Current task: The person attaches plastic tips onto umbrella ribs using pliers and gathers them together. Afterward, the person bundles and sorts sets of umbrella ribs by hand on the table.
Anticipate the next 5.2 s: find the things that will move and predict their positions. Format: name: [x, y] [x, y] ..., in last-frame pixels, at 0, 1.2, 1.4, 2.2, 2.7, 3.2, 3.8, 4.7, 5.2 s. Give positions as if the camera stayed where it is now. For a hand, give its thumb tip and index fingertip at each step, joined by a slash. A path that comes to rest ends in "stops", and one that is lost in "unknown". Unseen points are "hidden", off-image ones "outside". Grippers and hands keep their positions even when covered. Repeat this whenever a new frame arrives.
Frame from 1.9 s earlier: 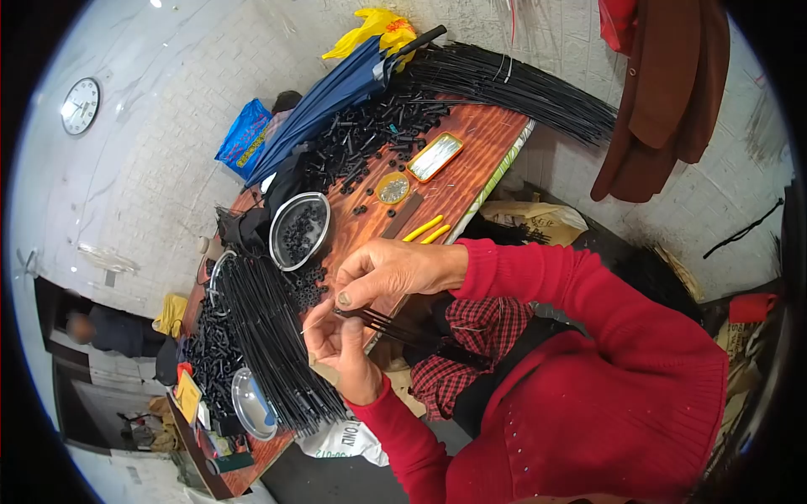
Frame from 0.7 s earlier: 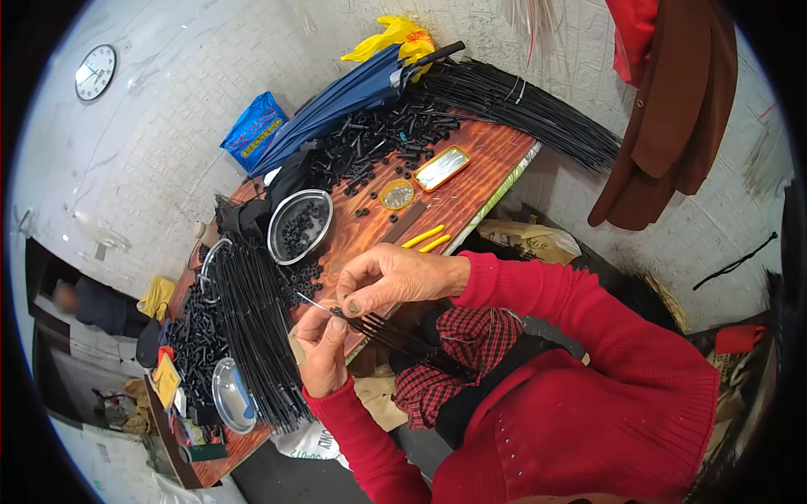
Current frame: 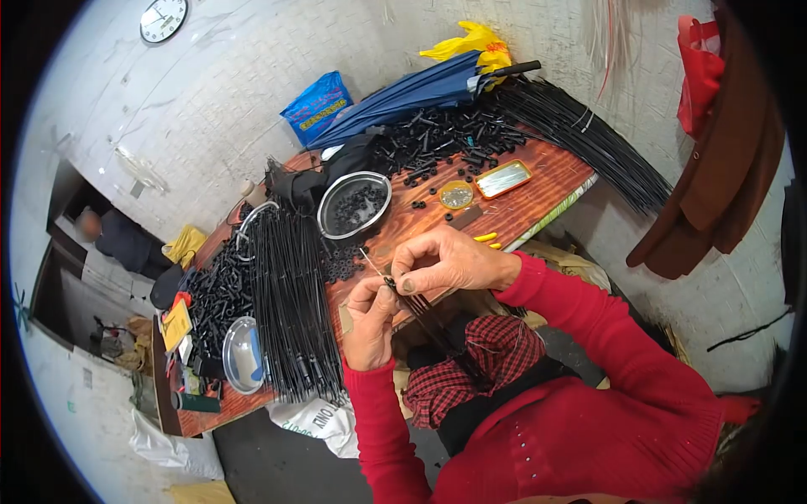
wired set of black umbrella ribs: [426, 319] [442, 340] [441, 341] [445, 332] [452, 330] [455, 329] [445, 334] stops
left hand: [383, 289]/[385, 282] [392, 305]/[391, 295] [394, 309]/[389, 299] [396, 308]/[381, 291] [399, 313]/[392, 297] [402, 305]/[390, 293] [376, 306]/[376, 298] [383, 295]/[373, 285] [391, 298]/[377, 288]
right hand: [401, 284]/[397, 285] [411, 303]/[403, 302] [408, 302]/[402, 302] [410, 288]/[404, 297] [420, 286]/[414, 295] [421, 276]/[412, 291] [407, 290]/[398, 290] [405, 303]/[399, 291] [410, 304]/[404, 297]

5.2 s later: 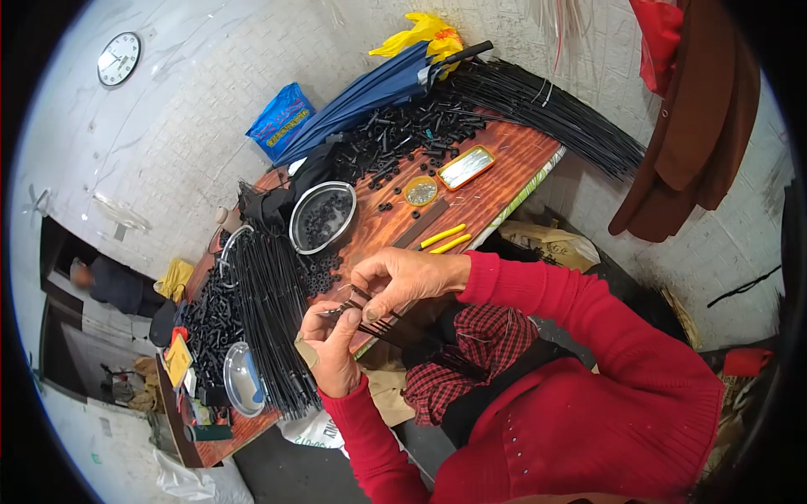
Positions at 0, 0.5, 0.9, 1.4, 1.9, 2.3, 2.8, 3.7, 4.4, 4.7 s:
wired set of black umbrella ribs: [403, 338] [406, 340] [407, 338] [408, 327] [446, 340] [451, 339] [443, 343] [399, 333] [408, 339] [414, 341]
left hand: [350, 313]/[337, 305] [354, 315]/[339, 309] [348, 315]/[336, 311] [360, 303]/[350, 286] [365, 343]/[370, 330] [335, 384]/[339, 364] [322, 354]/[321, 328] [360, 310]/[353, 297] [332, 325]/[332, 295] [341, 314]/[330, 295]
right hand: [369, 317]/[364, 310] [371, 320]/[362, 311] [367, 324]/[351, 312] [381, 309]/[368, 303] [489, 333]/[482, 341] [515, 353]/[513, 358] [500, 347]/[496, 354] [383, 325]/[377, 319] [373, 327]/[363, 310] [371, 326]/[367, 294]

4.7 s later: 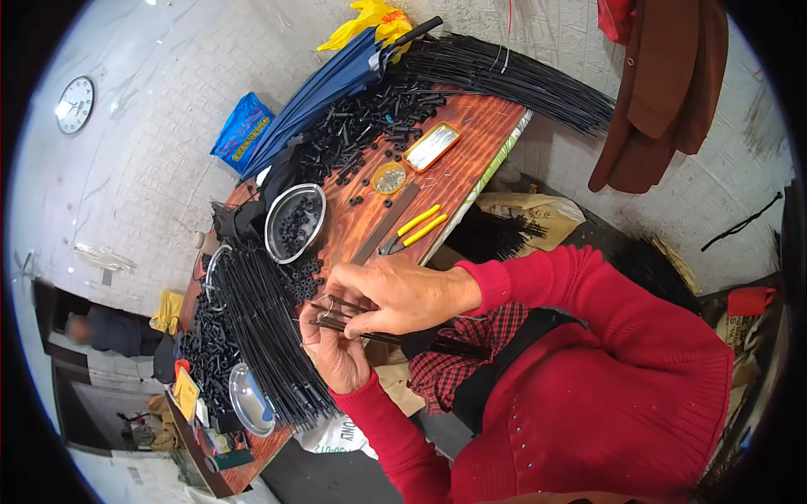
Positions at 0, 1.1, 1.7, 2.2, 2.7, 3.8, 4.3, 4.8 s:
wired set of black umbrella ribs: [401, 338] [407, 346] [353, 334] [350, 338] [348, 339] [401, 333] [402, 338] [403, 341]
left hand: [323, 322]/[308, 304] [332, 317]/[329, 311] [339, 321]/[329, 318] [339, 325]/[331, 323] [342, 323]/[337, 325] [318, 326]/[307, 286] [326, 331]/[305, 310] [335, 331]/[327, 333]
right hand: [352, 331]/[342, 298] [368, 343]/[359, 306] [367, 348]/[332, 297] [364, 351]/[343, 313] [366, 347]/[332, 306] [342, 313]/[342, 315] [343, 314]/[344, 320] [347, 324]/[346, 322]

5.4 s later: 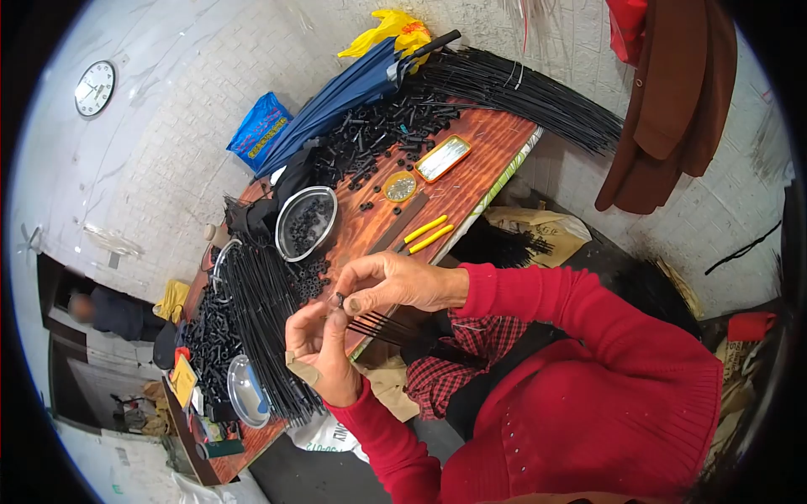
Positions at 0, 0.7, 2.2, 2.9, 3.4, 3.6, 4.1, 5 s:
wired set of black umbrella ribs: [401, 334] [392, 325] [430, 284] [409, 237] [396, 242] [398, 255] [400, 308] [405, 323]
small round black plastic cap: hidden hidden hidden hidden [306, 213] [326, 231] [324, 275] [325, 297]
left hand: [340, 312]/[321, 303] [345, 308]/[310, 280] [363, 280]/[344, 269] [331, 217]/[331, 215] [298, 216]/[300, 211] [315, 231]/[319, 221] [311, 275]/[315, 269] [314, 292]/[320, 289]
right hand: [348, 309]/[342, 303] [341, 290]/[341, 293] [382, 269]/[371, 274] [385, 227]/[374, 233] [377, 222]/[369, 233] [365, 236]/[357, 243] [360, 288]/[352, 287] [354, 306]/[341, 301]

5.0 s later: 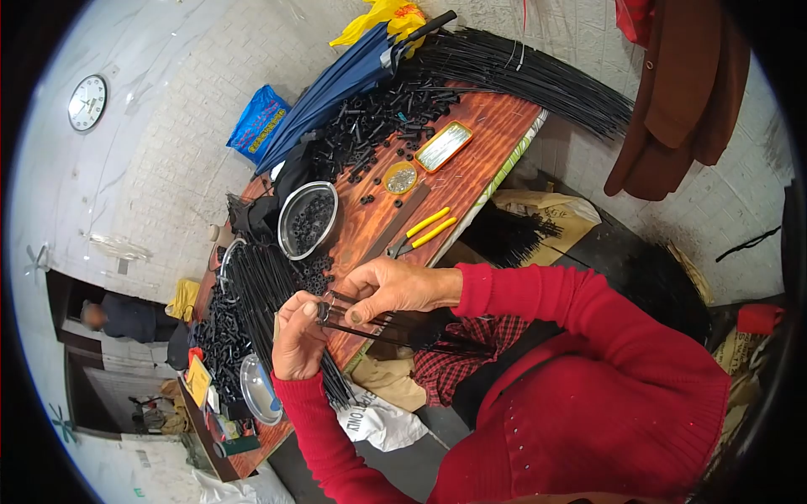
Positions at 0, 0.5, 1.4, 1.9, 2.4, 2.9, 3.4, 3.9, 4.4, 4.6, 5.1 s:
wired set of black umbrella ribs: [403, 333] [403, 336] [404, 330] [405, 333] [415, 338] [413, 347] [402, 330] [397, 335] [397, 336] stops
small round black plastic cap: [322, 310] [323, 315] [329, 306] [336, 313] [351, 314] [350, 329] [322, 305] [313, 315] [311, 320] stops
left hand: [310, 305]/[316, 302] [309, 309]/[314, 308] [342, 323]/[322, 298] [345, 328]/[322, 311] [364, 329]/[335, 319] [365, 352]/[337, 328] [331, 326]/[310, 298] [321, 324]/[302, 301] [319, 328]/[301, 304] [320, 332]/[303, 308] [321, 325]/[306, 304]
right hand: [350, 320]/[338, 312] [350, 324]/[342, 321] [352, 315]/[347, 313] [360, 322]/[350, 318] [376, 318]/[364, 323] [375, 339]/[367, 339] [343, 324]/[343, 313] [340, 322]/[347, 317] [334, 323]/[342, 315] [335, 323]/[345, 316] [337, 336]/[350, 321]

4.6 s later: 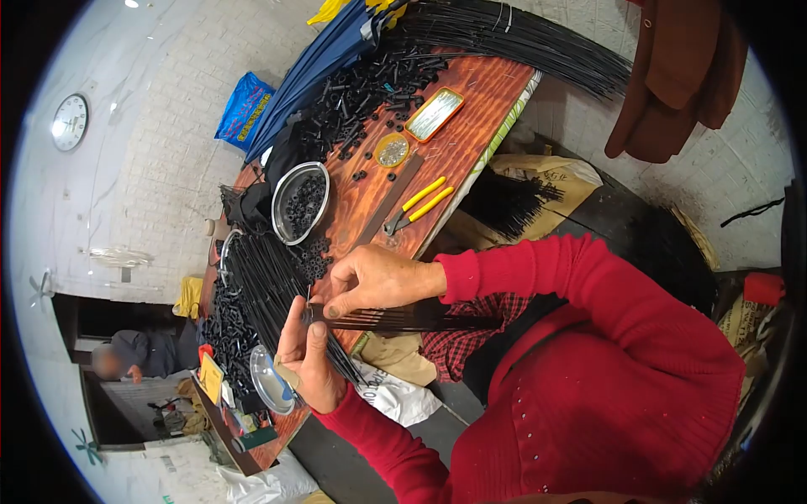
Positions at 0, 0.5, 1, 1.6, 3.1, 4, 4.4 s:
wired set of black umbrella ribs: [401, 320] [404, 322] [402, 324] [382, 325] [398, 318] [375, 330] [380, 343]
yellow-handled pliers: [419, 205] [419, 205] [419, 205] [419, 205] hidden [350, 263] [342, 281]
left hand: [317, 323]/[298, 299] [316, 316]/[300, 295] [317, 317]/[302, 297] [314, 315]/[290, 291] [314, 302]/[298, 277] [304, 312]/[297, 279] [311, 325]/[312, 293]
right hand: [332, 311]/[342, 302] [335, 325]/[348, 307] [332, 331]/[358, 320] [322, 316]/[317, 298] [363, 236]/[380, 239] [364, 269]/[386, 270] [372, 286]/[370, 267]

